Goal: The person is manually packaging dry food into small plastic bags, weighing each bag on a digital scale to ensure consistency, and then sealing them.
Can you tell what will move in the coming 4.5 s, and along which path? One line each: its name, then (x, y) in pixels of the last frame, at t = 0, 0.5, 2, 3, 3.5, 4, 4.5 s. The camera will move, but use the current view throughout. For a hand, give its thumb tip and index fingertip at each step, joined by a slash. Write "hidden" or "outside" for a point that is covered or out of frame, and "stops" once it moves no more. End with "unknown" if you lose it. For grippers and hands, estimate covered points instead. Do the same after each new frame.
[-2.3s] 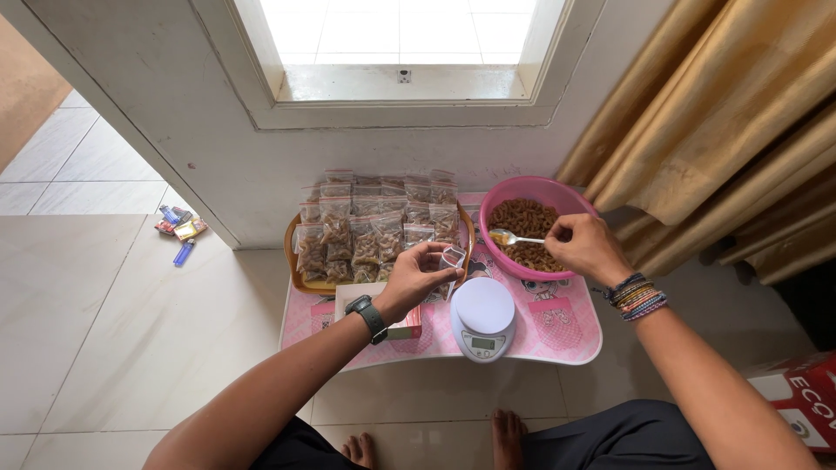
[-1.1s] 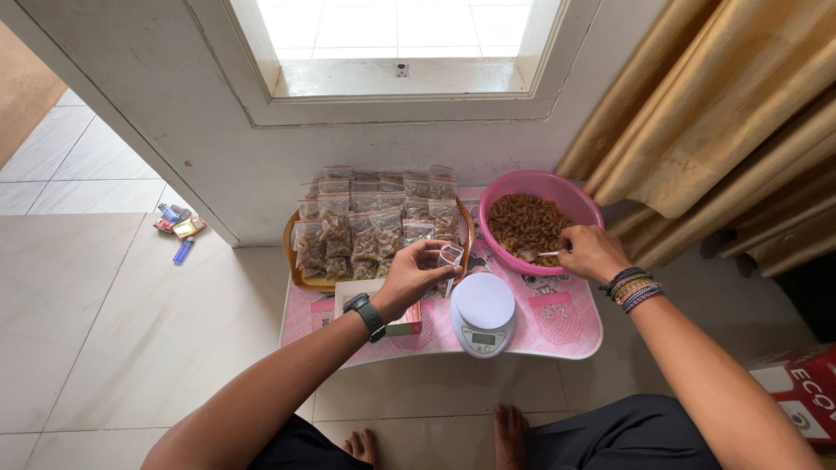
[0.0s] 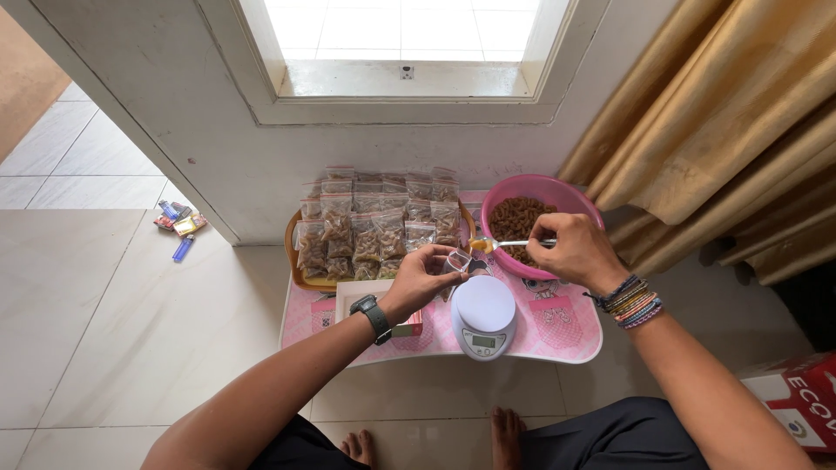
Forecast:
metal spoon: (515, 243) (489, 255) (554, 251) (565, 254) stops
small clear zip bag: (456, 269) (459, 271) (443, 258) (464, 273) (472, 277) (490, 294) (489, 301)
left hand: (466, 279)/(457, 251) (470, 281)/(461, 255) (451, 266)/(456, 244) (463, 300)/(477, 271) (471, 300)/(480, 270) (459, 281)/(459, 243) (459, 285)/(460, 248)
right hand: (533, 245)/(535, 245) (503, 251)/(514, 253) (567, 254)/(568, 256) (487, 272)/(486, 248) (478, 278)/(476, 263) (503, 281)/(494, 278) (498, 286)/(487, 273)

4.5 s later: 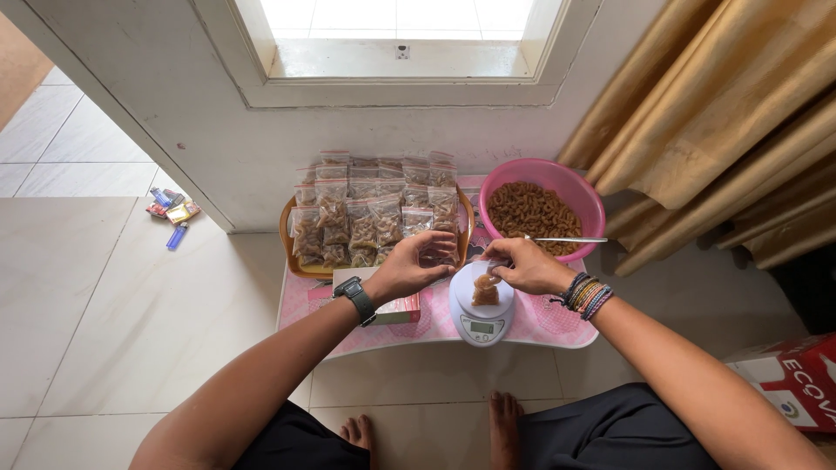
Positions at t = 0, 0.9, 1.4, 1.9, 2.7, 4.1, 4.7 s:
small clear zip bag: (486, 289) (485, 282) (485, 282) (485, 282) (485, 282) (485, 283) (453, 268)
left hand: (455, 272)/(456, 234) (450, 265)/(449, 236) (440, 271)/(445, 242) (430, 328)/(446, 254) (420, 322)/(442, 255) (440, 312)/(446, 256) (466, 281)/(469, 245)
right hand: (495, 273)/(484, 260) (509, 267)/(499, 254) (527, 248)/(519, 242) (544, 247)/(543, 241) (546, 246)/(549, 248) (497, 261)/(488, 255) (475, 258)/(462, 251)

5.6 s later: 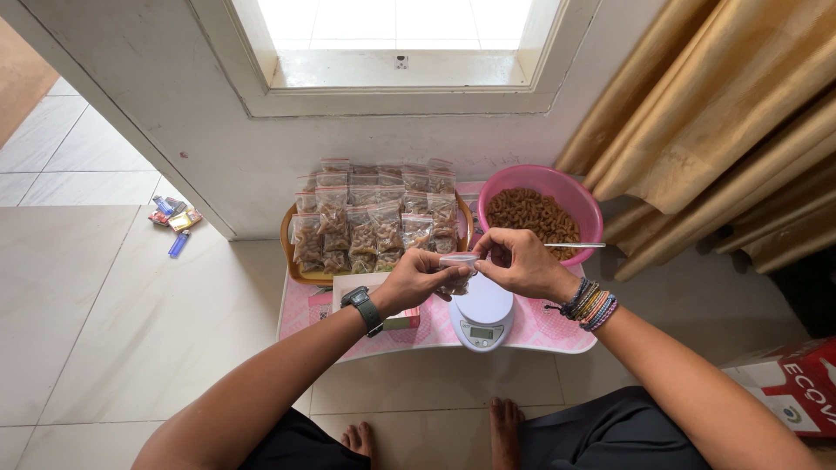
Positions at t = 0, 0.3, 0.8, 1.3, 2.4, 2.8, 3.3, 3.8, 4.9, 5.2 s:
small clear zip bag: (456, 273) (456, 273) (458, 278) (459, 286) (459, 274) (411, 195) (363, 164) (366, 166) stops
left hand: (465, 272)/(466, 271) (466, 272)/(468, 270) (469, 274)/(472, 276) (468, 280)/(470, 288) (468, 287)/(473, 280) (415, 208)/(416, 190) (359, 170)/(344, 145) (360, 163)/(357, 156) (403, 290)/(388, 290) (397, 321)/(389, 298)
right hand: (478, 266)/(478, 259) (476, 261)/(478, 263) (473, 266)/(477, 264) (466, 274)/(470, 275) (460, 261)/(458, 257) (507, 223)/(510, 199) (515, 226)/(515, 201) (511, 227)/(511, 205) (545, 222)/(545, 208) (546, 221)/(546, 209)

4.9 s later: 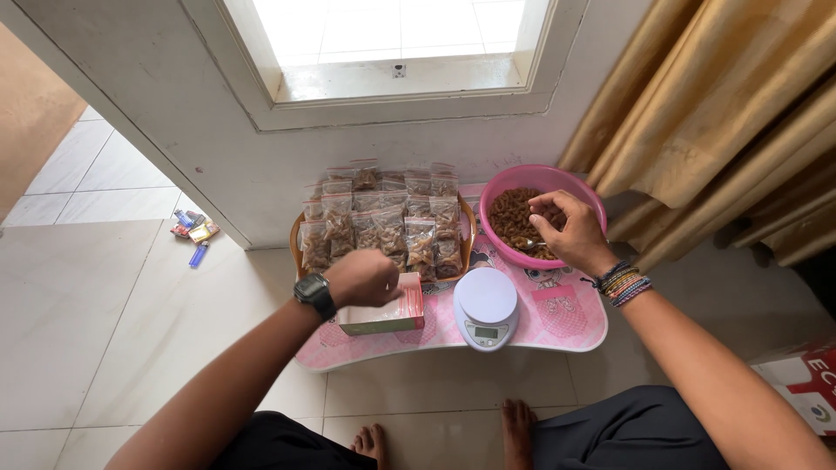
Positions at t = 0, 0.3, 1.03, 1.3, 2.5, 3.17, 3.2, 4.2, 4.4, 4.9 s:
small clear zip bag: hidden hidden (390, 306) (389, 305) (445, 222) (451, 228) (451, 228) (455, 248) (465, 253) (452, 263)
left hand: (398, 290)/(383, 291) (395, 321)/(387, 300) (383, 314)/(376, 309) (379, 315)/(368, 313) (461, 250)/(457, 243) (469, 259)/(460, 246) (469, 260)/(460, 246) (453, 253)/(450, 252) (475, 285)/(465, 226) (468, 277)/(462, 239)
right hand: (533, 219)/(532, 205) (534, 218)/(534, 206) (534, 223)/(531, 209) (533, 223)/(531, 209) (464, 238)/(463, 229) (468, 241)/(468, 242) (467, 241)/(468, 242) (468, 248)/(475, 250) (470, 255)/(473, 244) (470, 256)/(470, 250)

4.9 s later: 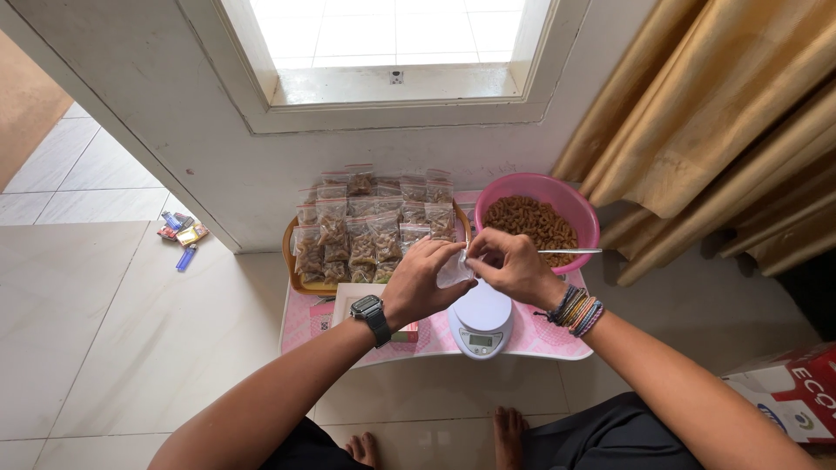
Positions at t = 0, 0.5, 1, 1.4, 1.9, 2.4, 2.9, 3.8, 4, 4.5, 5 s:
metal spoon: (554, 251) (547, 254) (544, 251) (546, 240) (512, 241) (486, 248) (554, 246) (531, 240) (505, 247) (497, 233) (543, 246)
right hand: (472, 263)/(472, 256) (562, 256)/(561, 255) (560, 253)/(558, 252) (568, 245)/(566, 244) (536, 243)/(534, 239) (508, 246)/(510, 246) (573, 248)/(574, 250) (556, 242)/(556, 242) (531, 246)/(531, 245) (525, 233)/(523, 234) (561, 248)/(556, 251)

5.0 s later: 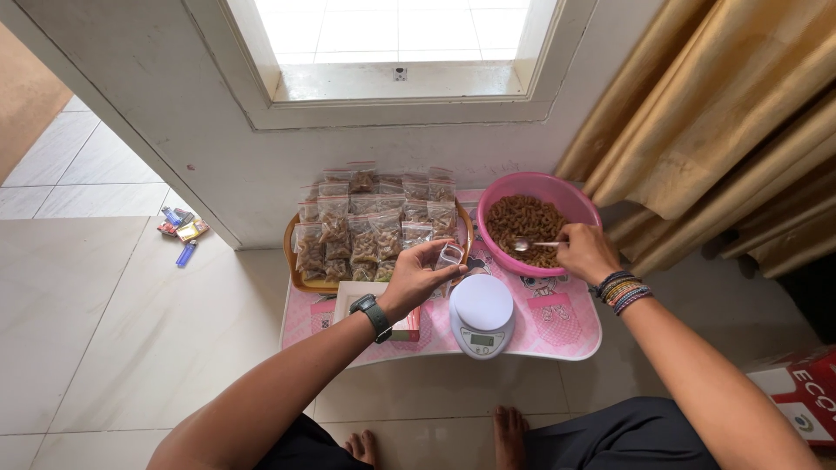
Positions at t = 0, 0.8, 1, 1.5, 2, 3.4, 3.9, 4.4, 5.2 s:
metal spoon: (546, 244) (535, 235) (513, 235) (510, 224) (539, 248) (486, 237) (555, 241) (537, 243) (498, 237)
right hand: (563, 246)/(559, 249) (558, 240)/(557, 239) (537, 240)/(535, 235) (535, 230)/(530, 227) (556, 252)/(554, 252) (516, 240)/(509, 236) (575, 245)/(576, 244) (558, 244)/(558, 246) (526, 241)/(521, 239)

